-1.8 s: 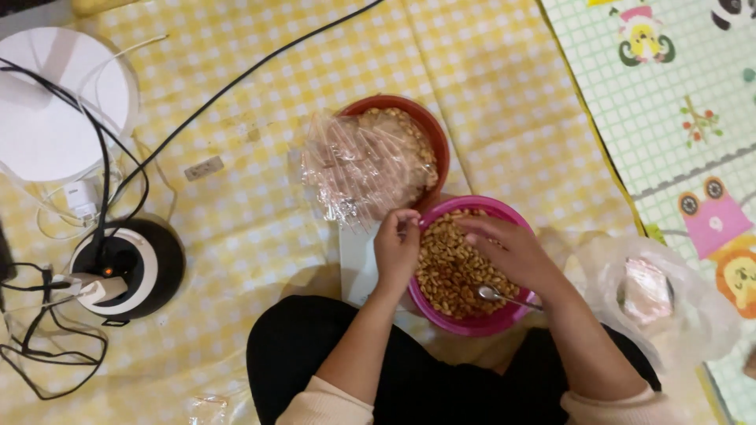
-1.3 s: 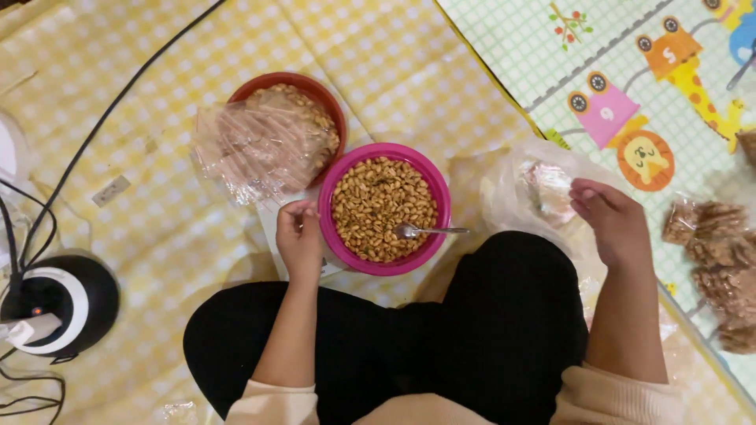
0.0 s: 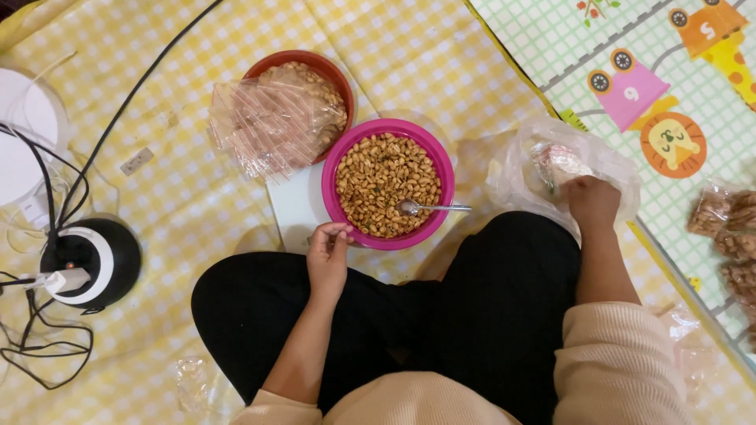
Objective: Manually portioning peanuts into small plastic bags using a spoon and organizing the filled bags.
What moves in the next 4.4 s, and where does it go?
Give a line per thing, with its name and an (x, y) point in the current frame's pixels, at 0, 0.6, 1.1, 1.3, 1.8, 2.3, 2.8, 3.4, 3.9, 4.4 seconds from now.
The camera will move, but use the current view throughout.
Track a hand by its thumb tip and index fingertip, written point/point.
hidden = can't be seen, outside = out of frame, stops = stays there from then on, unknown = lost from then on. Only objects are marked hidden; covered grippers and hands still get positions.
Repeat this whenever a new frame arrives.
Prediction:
stack of small empty zip bags: hidden hidden hidden hidden (562, 178) (567, 179) (387, 223) (372, 225) (372, 228) (303, 206)
small clear zip bag: hidden hidden hidden hidden hidden hidden hidden hidden (402, 217) (412, 201)
left hand: (343, 234)/(347, 227) (343, 233)/(344, 224) (343, 234)/(345, 225) (343, 235)/(345, 226) (343, 235)/(344, 226) (346, 233)/(347, 224) (375, 248)/(387, 231) (374, 242)/(374, 230) (362, 237)/(365, 224) (293, 215)/(278, 202)
right hand: (572, 184)/(573, 189) (573, 188)/(573, 190) (595, 190)/(588, 182) (586, 186)/(581, 183) (555, 197)/(570, 182) (594, 186)/(595, 186) (414, 232)/(408, 221) (384, 251)/(381, 233) (412, 216)/(414, 205) (442, 191)/(441, 185)

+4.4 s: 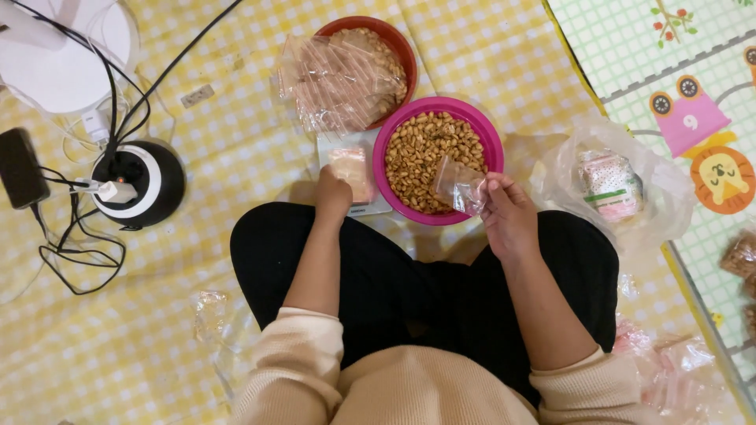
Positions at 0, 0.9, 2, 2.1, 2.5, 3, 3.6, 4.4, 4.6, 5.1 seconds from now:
small clear zip bag: (461, 185) (426, 211) (429, 206) (428, 202) (426, 211) (432, 207) (433, 210) (429, 207) (424, 211) (433, 224)
left hand: (340, 180)/(327, 166) (410, 212)/(417, 212) (422, 213)/(424, 207) (423, 215)/(424, 211) (425, 217)/(430, 215) (426, 219)/(419, 222) (440, 220)/(435, 190) (404, 199)/(406, 193) (399, 197)/(403, 195) (437, 230)/(435, 207)
right hand: (494, 181)/(492, 175) (437, 211)/(437, 197) (427, 220)/(428, 218) (427, 219)/(433, 215) (429, 218)/(430, 212) (444, 213)/(445, 210) (444, 213)/(437, 209) (456, 218)/(456, 204) (451, 222)/(453, 208) (433, 230)/(438, 217)

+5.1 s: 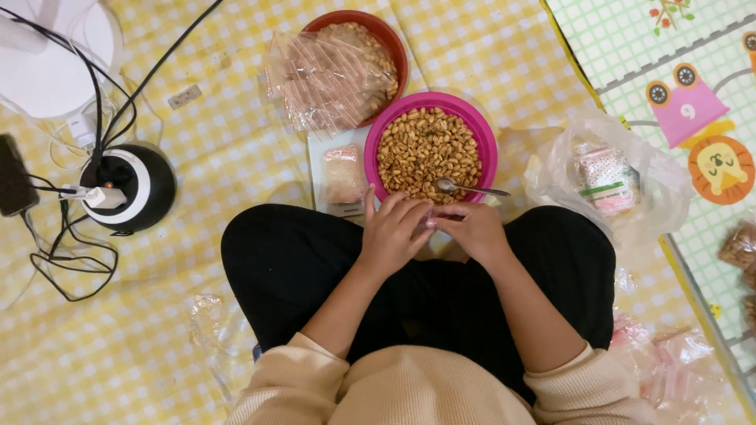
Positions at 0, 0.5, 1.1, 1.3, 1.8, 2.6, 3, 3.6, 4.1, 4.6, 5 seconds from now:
metal spoon: (469, 189) (469, 189) (467, 188) (462, 181) (468, 166) (454, 172) (451, 177) (458, 182) (460, 185) (444, 182) (400, 198)
small clear zip bag: (429, 220) (416, 205) (365, 182) (365, 182) (366, 182) (367, 180) (367, 181) (368, 181) (368, 180) (404, 197) (402, 200)
left hand: (433, 226)/(430, 203) (417, 211)/(413, 191) (364, 175)/(359, 167) (364, 174)/(359, 169) (363, 175)/(359, 170) (368, 177)/(361, 168) (369, 176)/(363, 167) (371, 177)/(364, 168) (373, 178)/(365, 167) (415, 210)/(404, 182) (412, 210)/(402, 183)
right hand: (429, 226)/(434, 212) (440, 206)/(440, 197) (482, 196)/(486, 182) (473, 190)/(470, 174) (496, 170)/(491, 169) (482, 170)/(477, 164) (475, 173)/(472, 171) (487, 173)/(481, 174) (490, 175)/(484, 176) (485, 171)/(477, 171) (420, 202)/(414, 198)

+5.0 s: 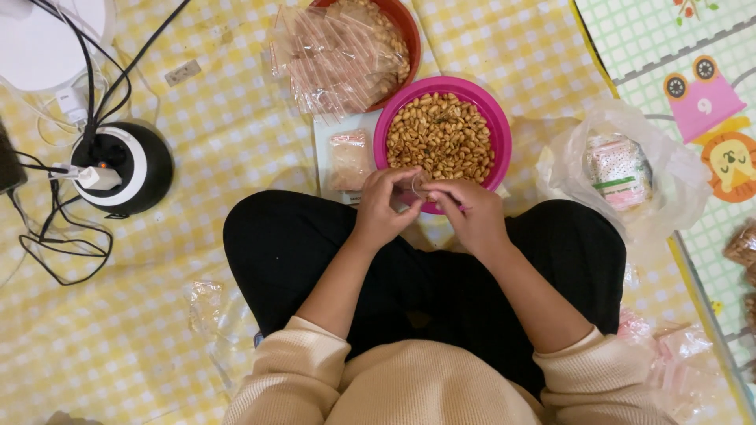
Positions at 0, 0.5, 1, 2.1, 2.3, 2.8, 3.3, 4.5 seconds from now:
metal spoon: (428, 194) (470, 161) (461, 173) (465, 162) (465, 162) (465, 162) (465, 162) (451, 163)
small clear zip bag: (412, 190) (367, 166) (373, 167) stops
left hand: (422, 201)/(414, 173) (365, 159)/(357, 150) (372, 167)/(363, 154) (379, 167)/(370, 154) (380, 167)/(370, 154) (383, 170)/(376, 155) (381, 166)/(372, 153) (375, 165)/(371, 153)
right hand: (432, 193)/(426, 189) (508, 162)/(500, 157) (487, 167)/(484, 166) (431, 195)/(432, 181) (432, 194)/(433, 184) (494, 403)/(472, 394) outside (481, 164)/(485, 157)

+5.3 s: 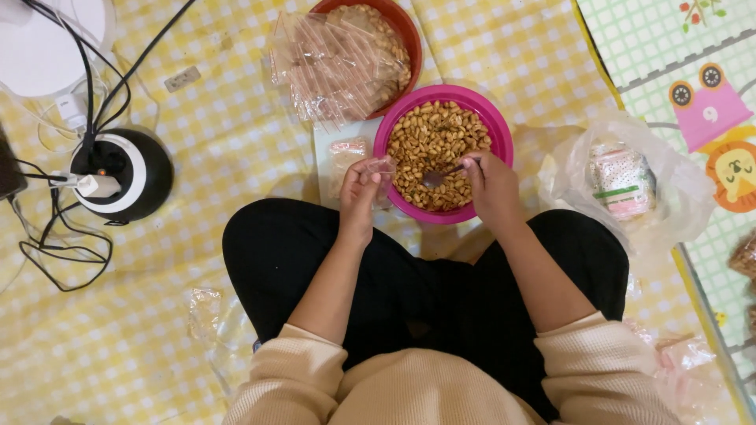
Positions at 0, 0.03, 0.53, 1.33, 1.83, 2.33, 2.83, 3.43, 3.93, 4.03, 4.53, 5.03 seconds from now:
metal spoon: (449, 171) (449, 171) (451, 175) (459, 177) (454, 180) (474, 168) (434, 186) (467, 175) (454, 177) (456, 177) (440, 172) (441, 176)
small clear zip bag: (378, 175) (378, 175) (379, 175) (380, 175) (380, 175) (403, 185) (410, 197) (376, 179) stops
left hand: (377, 173)/(374, 161) (377, 173)/(374, 161) (377, 173)/(374, 160) (379, 172)/(375, 160) (379, 173)/(376, 161) (404, 187)/(404, 166) (407, 191)/(417, 175) (358, 163)/(367, 162) (365, 166)/(373, 157) stops
right hand: (466, 160)/(460, 162) (465, 161)/(458, 163) (477, 158)/(468, 164) (488, 156)/(479, 164) (473, 160)/(466, 169) (523, 142)/(506, 151) (454, 171)/(445, 174) (491, 159)/(488, 161) (483, 163)/(473, 167) (490, 159)/(480, 165) (471, 158)/(460, 162) (472, 162)/(460, 167)

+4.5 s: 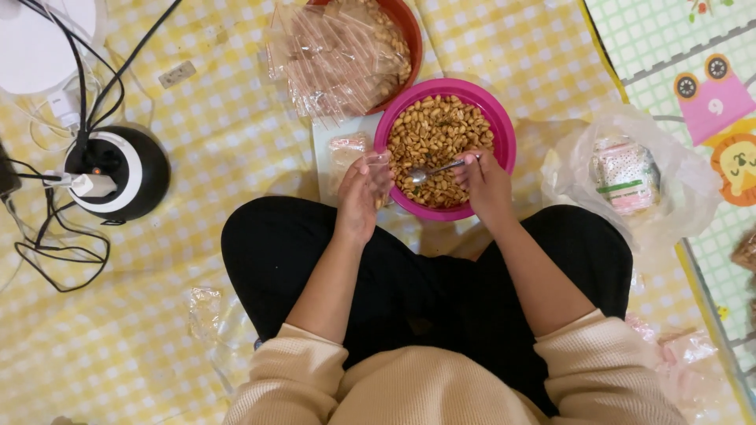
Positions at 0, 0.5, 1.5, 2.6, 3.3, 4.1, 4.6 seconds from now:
metal spoon: (439, 169) (440, 173) (428, 189) (446, 162) (462, 161) (451, 162) (458, 159)
small clear zip bag: (378, 178) (379, 178) (409, 196) (367, 175) stops
left hand: (364, 164)/(373, 154) (366, 163)/(375, 153) (407, 183)/(419, 173) (346, 162)/(357, 144) stops
right hand: (470, 154)/(459, 158) (472, 159)/(460, 164) (449, 179)/(439, 181) (475, 158)/(465, 157) (504, 149)/(490, 154) (468, 157)/(464, 158) (494, 150)/(484, 154)

